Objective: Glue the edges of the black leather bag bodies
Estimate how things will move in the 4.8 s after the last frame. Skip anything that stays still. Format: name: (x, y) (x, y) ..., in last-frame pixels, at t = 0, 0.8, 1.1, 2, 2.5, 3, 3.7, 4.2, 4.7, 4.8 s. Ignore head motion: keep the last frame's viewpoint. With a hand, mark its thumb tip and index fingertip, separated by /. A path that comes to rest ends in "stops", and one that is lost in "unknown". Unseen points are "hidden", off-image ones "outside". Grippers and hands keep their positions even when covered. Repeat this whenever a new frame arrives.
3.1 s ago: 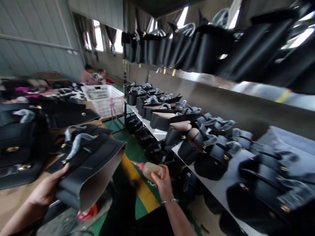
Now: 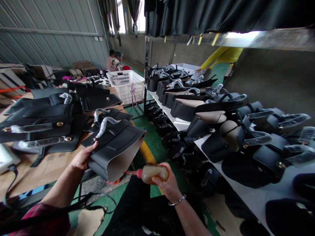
glue squeeze bottle with red nozzle: (153, 174) (154, 173) (151, 181) (148, 194) (151, 175) (137, 167) (173, 179) (182, 175) (191, 171) (194, 173)
black leather bag body: (117, 149) (117, 149) (117, 149) (116, 151) (97, 134) (97, 143) (93, 158) (90, 171) (121, 137) (126, 132)
left hand: (99, 145)/(106, 145) (100, 144)/(107, 145) (101, 145)/(108, 146) (99, 146)/(103, 145) (93, 142)/(92, 138) (56, 147)/(53, 152) unknown
right hand: (153, 178)/(158, 167) (154, 176)/(159, 166) (150, 185)/(156, 174) (148, 190)/(148, 183) (153, 174)/(147, 164) (141, 167)/(139, 164) (179, 181)/(174, 176) unknown

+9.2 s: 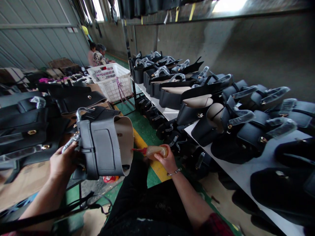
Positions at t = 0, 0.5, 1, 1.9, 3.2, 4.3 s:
glue squeeze bottle with red nozzle: (156, 152) (157, 165) (156, 166) (157, 161) (170, 168) (150, 145)
black leather bag body: (104, 146) (104, 145) (104, 146) (106, 148) (98, 138) (88, 136)
left hand: (76, 142)/(76, 143) (76, 142)/(76, 146) (76, 142)/(77, 145) (78, 144)/(75, 145) (64, 118)/(68, 121) (61, 147)/(62, 146)
right hand: (155, 155)/(160, 148) (157, 166)/(161, 160) (156, 168)/(160, 160) (156, 164)/(162, 157) (169, 168)/(169, 165) (150, 147)/(155, 141)

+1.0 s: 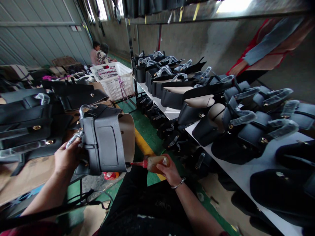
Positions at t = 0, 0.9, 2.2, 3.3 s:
glue squeeze bottle with red nozzle: (157, 164) (157, 159) (170, 166) (151, 143)
black leather bag body: (106, 142) (108, 145) (101, 134) (91, 132)
left hand: (80, 138)/(80, 141) (81, 139)/(79, 140) (69, 113)/(72, 117) (65, 142)/(66, 141)
right hand: (156, 165)/(161, 158) (157, 161)/(162, 155) (169, 166)/(169, 163) (151, 144)/(156, 139)

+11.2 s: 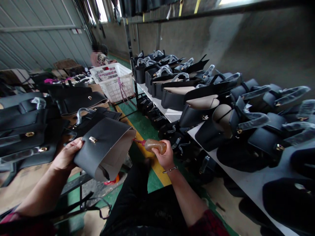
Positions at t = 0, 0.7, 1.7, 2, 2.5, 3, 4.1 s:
glue squeeze bottle with red nozzle: (154, 146) (151, 155) (146, 167) (149, 163) (154, 150) (146, 172) (142, 179)
right hand: (153, 148)/(159, 143) (151, 157)/(156, 151) (147, 169)/(152, 162) (149, 165)/(154, 158) (154, 152)/(160, 146) (146, 176)/(151, 167) (143, 182)/(148, 171)

